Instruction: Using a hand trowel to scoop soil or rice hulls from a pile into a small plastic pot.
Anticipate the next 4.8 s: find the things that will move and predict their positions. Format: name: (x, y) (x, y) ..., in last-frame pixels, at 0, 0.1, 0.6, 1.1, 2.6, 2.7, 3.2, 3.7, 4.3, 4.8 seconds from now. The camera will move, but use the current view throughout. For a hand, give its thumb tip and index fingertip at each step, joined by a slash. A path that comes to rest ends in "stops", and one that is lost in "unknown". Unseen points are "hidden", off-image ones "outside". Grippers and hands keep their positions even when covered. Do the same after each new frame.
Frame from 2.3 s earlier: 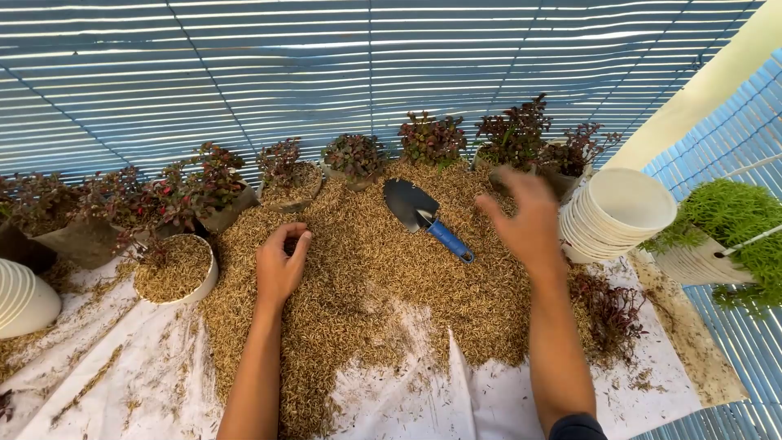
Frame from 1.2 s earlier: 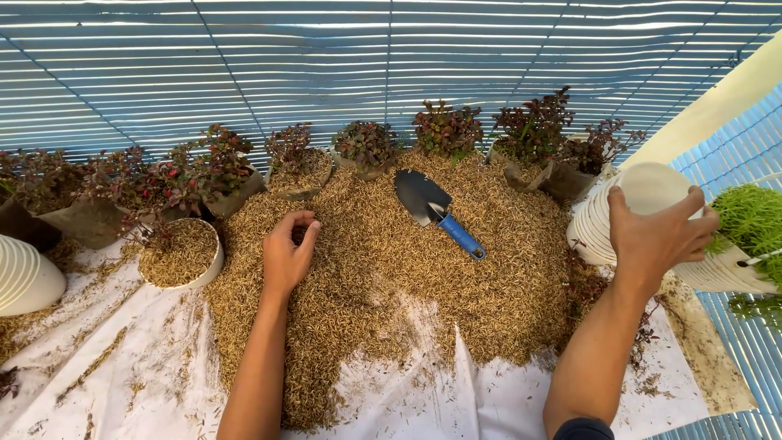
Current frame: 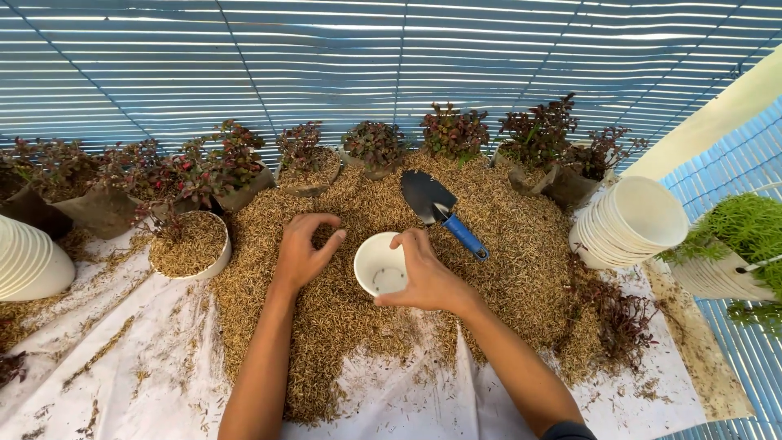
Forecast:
hand trowel with blue handle: (441, 213) (441, 213) (442, 213) (464, 197) (494, 207) (494, 216) (450, 217) (462, 219) (441, 221) (421, 233)
left hand: (346, 227)/(342, 216) (356, 239)/(353, 226) (374, 318)/(370, 223) (383, 302)/(378, 225) (388, 297)/(374, 222) stops
right hand: (377, 309)/(393, 250) (365, 296)/(393, 248) (434, 229)/(445, 207) (466, 211)/(459, 201) (488, 215)/(515, 219) (486, 223)/(514, 228) (436, 229)/(456, 246) (442, 222)/(462, 246) (435, 226)/(457, 247) (420, 234)/(440, 230)

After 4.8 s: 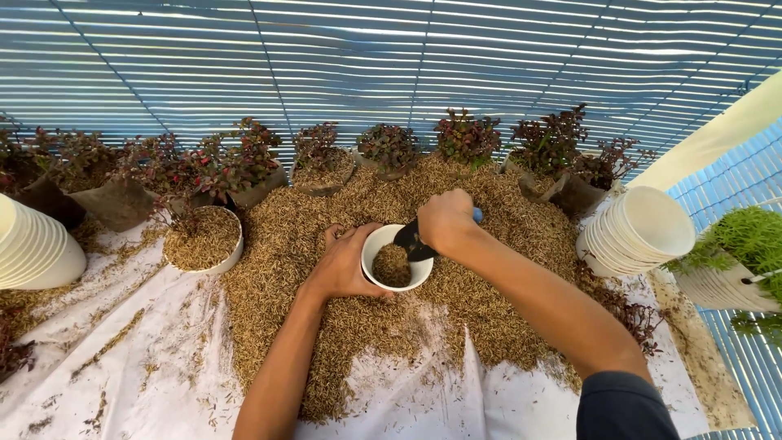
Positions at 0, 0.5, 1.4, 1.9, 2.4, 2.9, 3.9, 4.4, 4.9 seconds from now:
hand trowel with blue handle: (430, 236) (520, 249) (506, 225) (471, 227) (453, 245) (451, 238) (410, 254) (417, 253) (402, 256)
right hand: (429, 237)/(449, 233) (507, 257)/(533, 271) (497, 230)/(516, 255) (458, 228)/(482, 250) (447, 246)/(474, 262) (450, 245)/(476, 257) (400, 254)/(401, 250) (413, 252)/(411, 248) (397, 257)/(396, 253)

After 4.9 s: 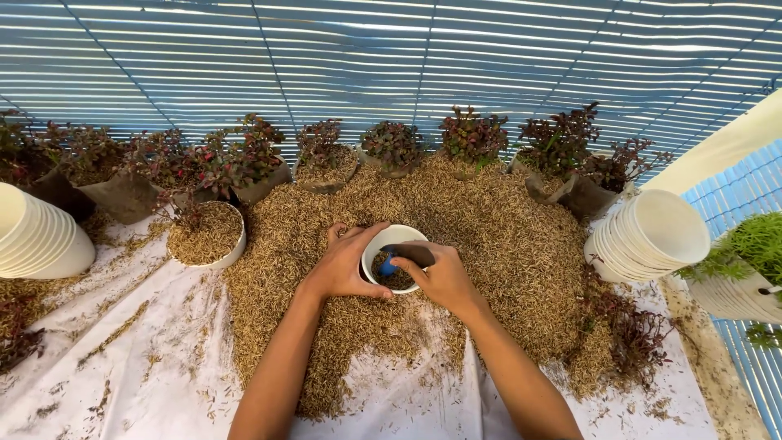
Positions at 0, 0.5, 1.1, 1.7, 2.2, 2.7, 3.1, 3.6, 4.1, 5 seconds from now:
hand trowel with blue handle: (402, 257) (403, 246) (414, 248) (419, 251) (404, 256) (412, 257) (415, 250) (408, 249) (415, 244) (406, 256)
right hand: (396, 257)/(396, 253) (399, 244)/(397, 241) (413, 244)/(405, 242) (412, 250)/(415, 257) (400, 253)/(396, 252) (404, 252)/(405, 257) (409, 248)/(410, 250) (402, 250)/(400, 251) (411, 241)/(406, 232) (396, 254)/(390, 250)

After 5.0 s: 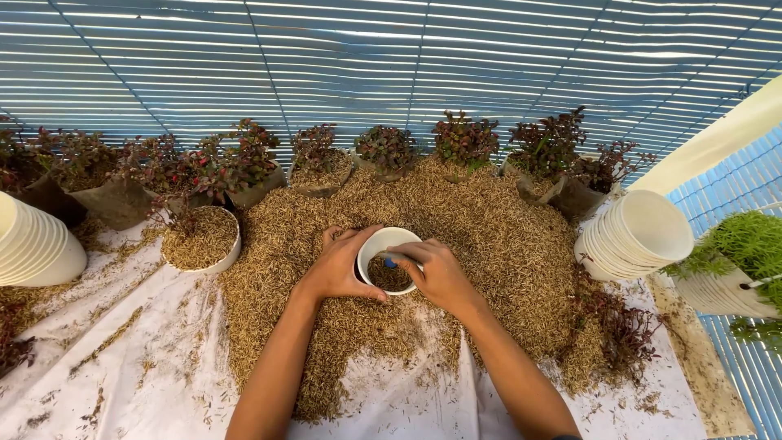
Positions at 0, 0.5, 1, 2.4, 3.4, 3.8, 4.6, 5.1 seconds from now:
hand trowel with blue handle: (402, 258) (411, 251) (409, 248) (414, 254) (485, 234) (473, 234) (465, 234) (430, 251)
right hand: (391, 255)/(386, 252) (406, 251)/(410, 252) (408, 246)/(410, 252) (405, 257)/(424, 275) (480, 241)/(495, 250) (465, 238)/(481, 252) (463, 231)/(471, 254) (434, 247)/(453, 256)

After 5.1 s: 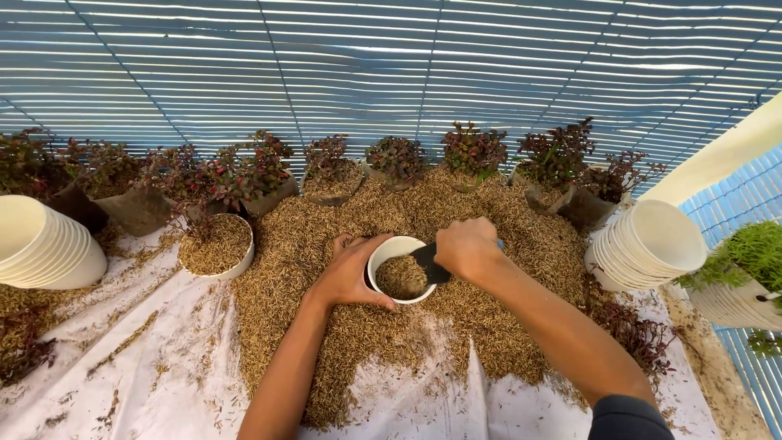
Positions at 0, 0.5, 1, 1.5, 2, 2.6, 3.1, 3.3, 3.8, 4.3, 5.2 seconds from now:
hand trowel with blue handle: (440, 259) (448, 212) (392, 268) (412, 264) (416, 255) (419, 255) (418, 253) (413, 268) (419, 264) (424, 268) (426, 263)
right hand: (443, 255)/(462, 264) (436, 216)/(433, 229) (385, 273)/(397, 279) (403, 268)/(405, 277) (402, 255)/(394, 249) (407, 255)/(406, 257) (409, 253)/(407, 248) (402, 269)/(401, 269) (410, 262)/(407, 261) (410, 266)/(409, 262) (421, 260)/(413, 252)

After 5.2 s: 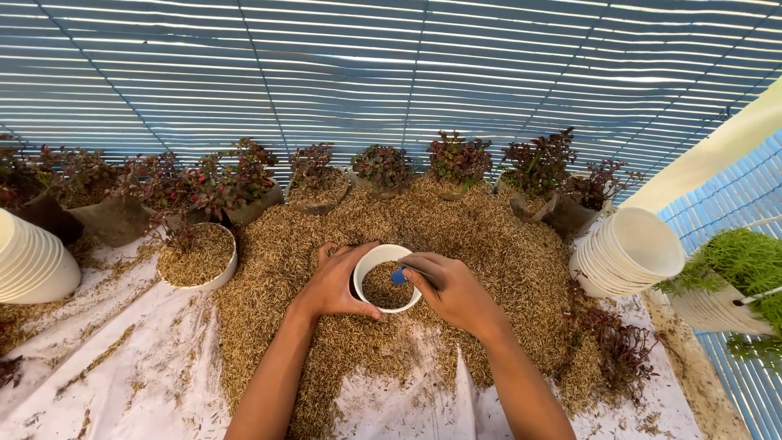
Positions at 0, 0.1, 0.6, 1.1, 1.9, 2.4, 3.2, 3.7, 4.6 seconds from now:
hand trowel with blue handle: (412, 273) (411, 274) (412, 274) (415, 274) (408, 268) (404, 272) (406, 251) (405, 264) (408, 262)
right hand: (406, 269)/(398, 262) (404, 269)/(397, 262) (405, 269)/(399, 263) (409, 270)/(400, 264) (404, 268)/(393, 255) (401, 272)/(391, 259) (396, 242)/(396, 245) (401, 261)/(395, 261) (400, 258)/(404, 259)

